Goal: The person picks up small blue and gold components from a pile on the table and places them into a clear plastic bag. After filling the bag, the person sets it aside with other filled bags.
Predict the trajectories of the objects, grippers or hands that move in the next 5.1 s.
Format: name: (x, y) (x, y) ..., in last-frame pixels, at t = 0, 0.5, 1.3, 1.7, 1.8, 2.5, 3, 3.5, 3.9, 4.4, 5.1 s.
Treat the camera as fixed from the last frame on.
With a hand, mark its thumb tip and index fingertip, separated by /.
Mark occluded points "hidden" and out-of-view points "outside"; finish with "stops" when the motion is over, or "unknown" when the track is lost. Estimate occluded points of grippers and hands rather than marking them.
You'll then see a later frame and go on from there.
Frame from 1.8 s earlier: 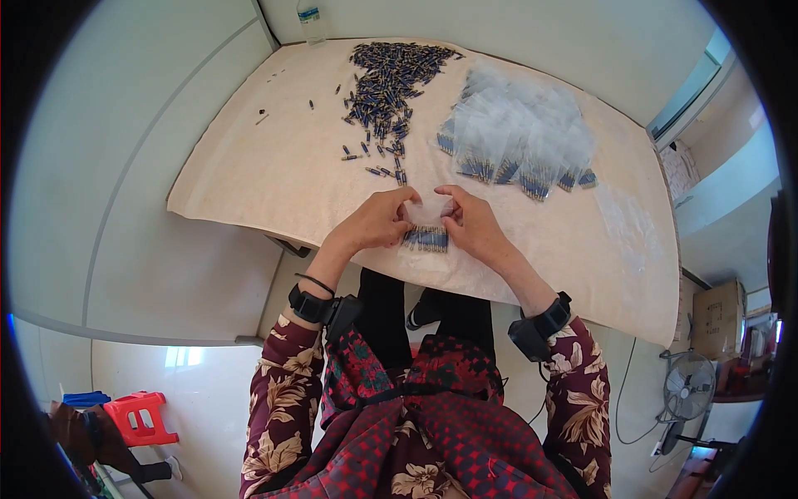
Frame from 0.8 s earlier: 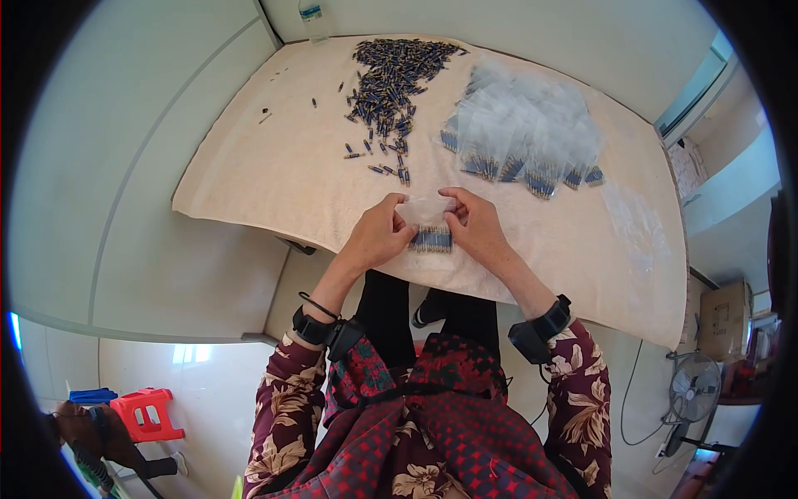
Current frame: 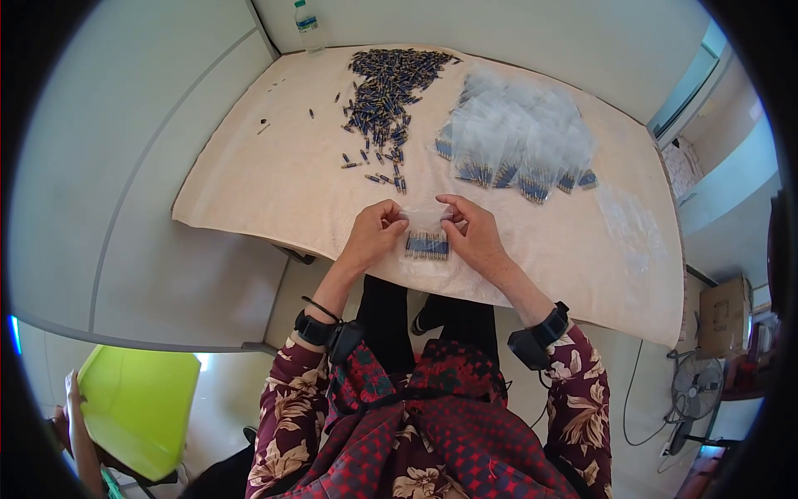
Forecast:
clear plastic bag filled with blue and gold components: (426, 236) (427, 235) (427, 235) (425, 236) (427, 235) (486, 210) (521, 178) stops
clear plastic zip bag: hidden hidden hidden hidden hidden hidden hidden (644, 267) (637, 271) (561, 264) (423, 267)
left hand: (404, 222)/(401, 220) (405, 222)/(405, 219) (415, 208)/(416, 209) (416, 206)/(416, 211) (416, 205)/(416, 210) (410, 207)/(414, 204) (408, 212)/(412, 208) (407, 211)/(412, 208) (408, 212)/(412, 209) (407, 212)/(411, 208) (406, 267)/(414, 269)
right hand: (446, 224)/(439, 197) (448, 225)/(442, 196) (441, 209)/(440, 207) (436, 207)/(439, 214) (436, 207)/(438, 214) (504, 184)/(496, 190) (547, 137)/(556, 129) (614, 235)/(620, 225) (637, 281)/(659, 273) (569, 238)/(563, 238) (452, 226)/(441, 222)

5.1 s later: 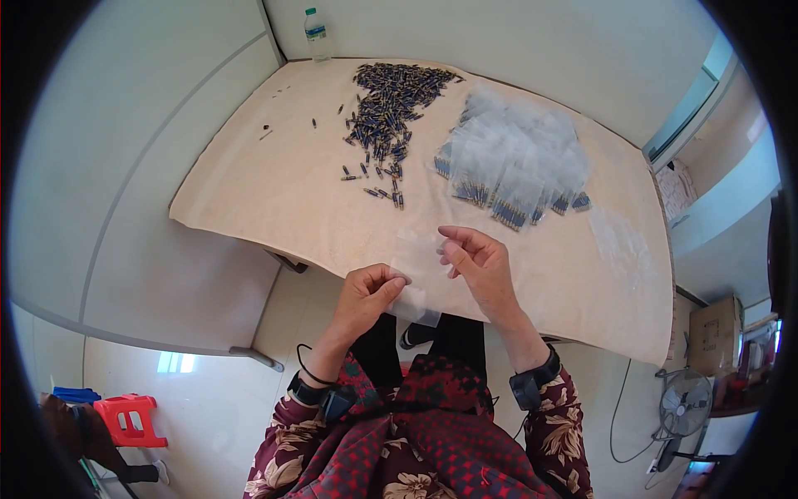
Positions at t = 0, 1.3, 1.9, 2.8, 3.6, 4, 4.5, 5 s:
clear plastic zip bag: (418, 282) (414, 287) (414, 290) (419, 269) (415, 248) (414, 247) (398, 251) (398, 253)
left hand: (401, 281)/(409, 283) (412, 285)/(395, 277) (409, 282)/(401, 288) (413, 294)/(409, 277) (405, 294)/(401, 275) (406, 293)/(406, 276) (411, 292)/(408, 293) (396, 280)/(392, 285)
right hand: (448, 243)/(438, 239) (428, 285)/(432, 286) (420, 291)/(431, 297) (432, 277)/(442, 277) (419, 282)/(423, 287) (417, 284)/(420, 276) (419, 263)/(426, 264) (426, 273)/(434, 253)

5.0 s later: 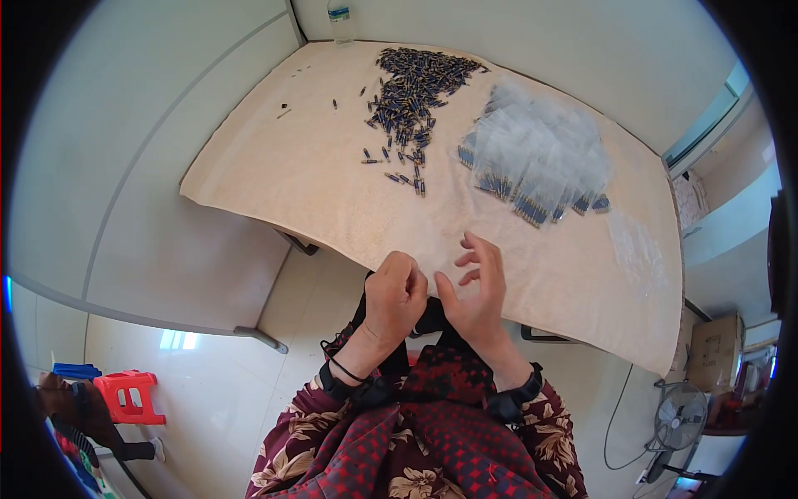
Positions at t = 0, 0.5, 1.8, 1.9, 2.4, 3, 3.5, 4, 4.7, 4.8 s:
clear plastic zip bag: (421, 242) (427, 247) (428, 258) (429, 257) (434, 246) (421, 242) stops
small bunch of blue and gold components: hidden hidden hidden hidden (421, 188) (421, 188) (414, 180) (428, 196) (415, 212) (414, 225)
left hand: (417, 269)/(413, 275) (421, 273)/(417, 277) (424, 293)/(415, 227) (428, 289)/(420, 224) (421, 275)/(420, 222) (416, 260)/(411, 214) (406, 245)/(401, 213) (405, 244)/(402, 217) (398, 221)/(395, 208) (407, 225)/(404, 217)
right hand: (449, 264)/(458, 244) (439, 295)/(432, 277) (455, 249)/(454, 245) (456, 244)/(456, 239) (470, 243)/(465, 230) (460, 197)/(456, 188) (418, 185)/(428, 182) (428, 199)/(434, 194) (426, 218)/(425, 210) (424, 231)/(421, 224)

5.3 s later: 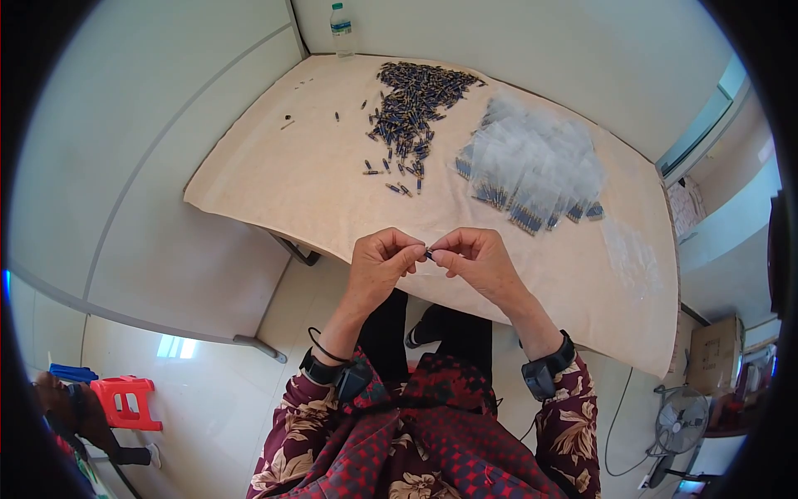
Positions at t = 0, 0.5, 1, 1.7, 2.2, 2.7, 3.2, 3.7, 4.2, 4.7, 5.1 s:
clear plastic zip bag: (420, 249) (420, 249) (420, 249) (420, 249) (420, 249) (428, 248) (430, 256) (435, 262) (438, 268) (434, 262) (432, 264)
small bunch of blue and gold components: (428, 253) (438, 275) (453, 302) (468, 295) (469, 298) (479, 267) (478, 270) (472, 271) (465, 280) (453, 276) (451, 276)
left hand: (420, 245)/(418, 249) (431, 271)/(430, 271) (439, 304)/(439, 300) (454, 294)/(453, 293) (451, 295)/(455, 291) (433, 256)/(462, 253) (447, 257)/(459, 259) (463, 268)/(463, 266) (465, 276)/(467, 274) (443, 281)/(453, 259) (430, 287)/(435, 244)
right hand: (436, 254)/(433, 253) (443, 277)/(441, 275) (465, 304)/(462, 297) (475, 299)/(474, 290) (483, 299)/(478, 295) (487, 273)/(485, 269) (485, 276)/(484, 270) (477, 276)/(476, 272) (475, 283)/(472, 278) (465, 283)/(466, 276) (464, 285)/(464, 273)

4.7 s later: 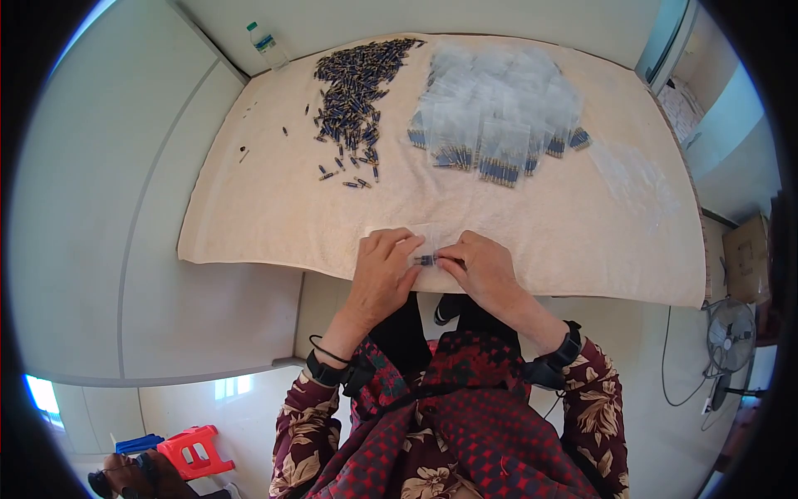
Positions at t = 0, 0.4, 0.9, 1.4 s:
left hand: (417, 268)/(419, 244) (407, 278)/(398, 232) (405, 279)/(407, 242) unknown

